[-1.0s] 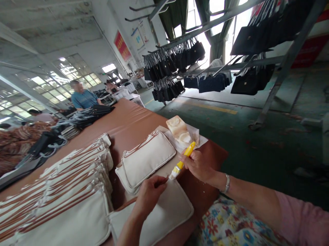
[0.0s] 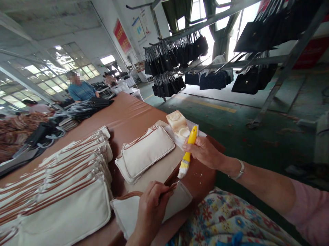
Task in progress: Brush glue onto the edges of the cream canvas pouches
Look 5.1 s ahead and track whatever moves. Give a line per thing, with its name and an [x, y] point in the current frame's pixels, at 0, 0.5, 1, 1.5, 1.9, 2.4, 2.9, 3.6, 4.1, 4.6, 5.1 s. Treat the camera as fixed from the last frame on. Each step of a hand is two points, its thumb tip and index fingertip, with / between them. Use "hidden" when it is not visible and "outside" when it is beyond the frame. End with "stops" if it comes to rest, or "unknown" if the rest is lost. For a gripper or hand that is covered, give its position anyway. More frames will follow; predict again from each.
yellow glue brush: [188, 152] [192, 159] [199, 153] [205, 148] [205, 140] [188, 138] [203, 132] [205, 155] [223, 132] [201, 147] [189, 140]
cream canvas pouch: [153, 210] [162, 217] [72, 233] [82, 198] stops
cream canvas pouch: [148, 152] [148, 152] [148, 152] [148, 151] [151, 156] [162, 170] [166, 177] [166, 183] [128, 191] [163, 197] [171, 194]
left hand: [170, 193]/[169, 196] [156, 209]/[147, 215] [83, 187]/[84, 181] [153, 135]/[150, 134] [157, 140]/[158, 139] [171, 164]/[172, 164] [176, 175]/[175, 173] [172, 180]/[169, 180] [45, 153]/[105, 178] [158, 165]/[155, 172] [171, 168]/[169, 169]
right hand: [180, 151]/[185, 157] [190, 150]/[193, 157] unknown

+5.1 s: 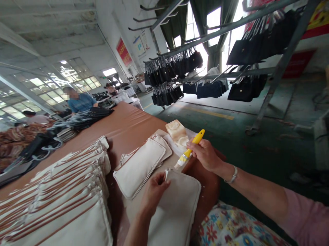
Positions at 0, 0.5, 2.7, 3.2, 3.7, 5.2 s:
cream canvas pouch: [174, 208] [184, 216] outside [81, 209] stops
cream canvas pouch: [140, 167] [140, 167] [140, 167] [140, 167] [143, 163] [161, 180]
left hand: [173, 180]/[171, 181] [183, 190]/[182, 183] outside [117, 179]/[119, 173] [146, 145]/[143, 145] [169, 171]/[172, 173]

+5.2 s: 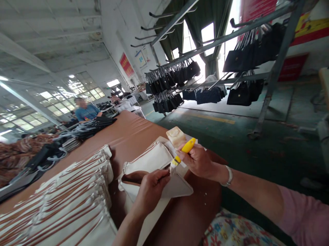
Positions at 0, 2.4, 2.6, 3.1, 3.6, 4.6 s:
yellow glue brush: [182, 154] [193, 148] [191, 148] [199, 145] [198, 148] [205, 155]
cream canvas pouch: [162, 186] hidden [182, 198] [185, 197] [189, 203] [184, 203]
right hand: [180, 152]/[182, 157] [191, 150]/[189, 150] [191, 150]/[190, 151] [197, 143]/[197, 147] [195, 146]/[197, 152] [202, 151]/[205, 157]

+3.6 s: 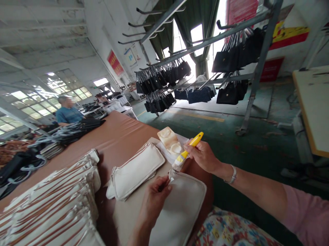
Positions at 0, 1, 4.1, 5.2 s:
yellow glue brush: [188, 150] [193, 158] hidden [177, 155]
cream canvas pouch: [138, 171] [138, 171] [141, 184] [153, 206]
left hand: [173, 184]/[175, 180] [176, 198]/[178, 195] [145, 162]/[148, 165] [155, 196]/[154, 197]
right hand: [184, 148]/[186, 154] [190, 154]/[193, 160] unknown

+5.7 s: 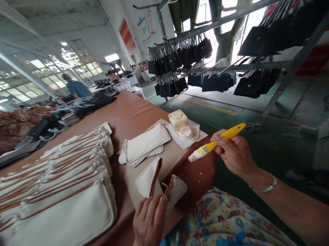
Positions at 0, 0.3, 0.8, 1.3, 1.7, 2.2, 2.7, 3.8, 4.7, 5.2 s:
yellow glue brush: [217, 143] [222, 149] [249, 151] [289, 152] [289, 161] [272, 163] [250, 165] [258, 203] [282, 166] outside
cream canvas pouch: [161, 188] [161, 187] [165, 198] [179, 200] [183, 209] [187, 204] [192, 200] [187, 194] [194, 200] [177, 154]
left hand: [161, 205]/[166, 201] [163, 203]/[168, 198] [186, 232]/[190, 226] [171, 214]/[177, 215] [175, 216]/[179, 216] [189, 219]/[190, 229] [195, 226]/[197, 188] [197, 202]/[199, 200] [194, 202]/[201, 201] [128, 150]/[133, 150]
right hand: [215, 138]/[213, 140] [221, 142]/[218, 146] [249, 143]/[246, 148] [287, 142]/[283, 149] [289, 149]/[283, 157] [274, 151]/[268, 157] [251, 156]/[246, 162] [250, 205]/[255, 212] [278, 156]/[278, 164] outside

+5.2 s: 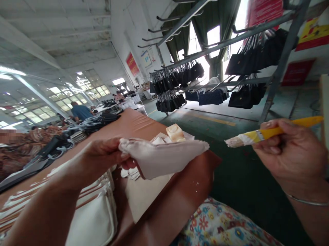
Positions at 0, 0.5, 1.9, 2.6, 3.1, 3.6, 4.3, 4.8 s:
yellow glue brush: [270, 133] [215, 146] [176, 164] [183, 159] [181, 176] [193, 157] [195, 151] hidden
cream canvas pouch: [164, 157] [145, 211] [163, 211] [156, 214] [158, 224] [138, 236] [75, 210] hidden
left hand: [130, 154]/[134, 156] [134, 191]/[135, 192] [169, 188]/[168, 188] [169, 198]/[171, 202] [169, 199]/[169, 200] [133, 211]/[125, 221] [140, 153]/[139, 150] [153, 144]/[151, 143]
right hand: [276, 124]/[276, 130] [217, 139]/[216, 144] [174, 160]/[177, 163] [177, 160]/[181, 163] [177, 173]/[183, 177] [188, 152]/[190, 154] [192, 146]/[195, 148] unknown

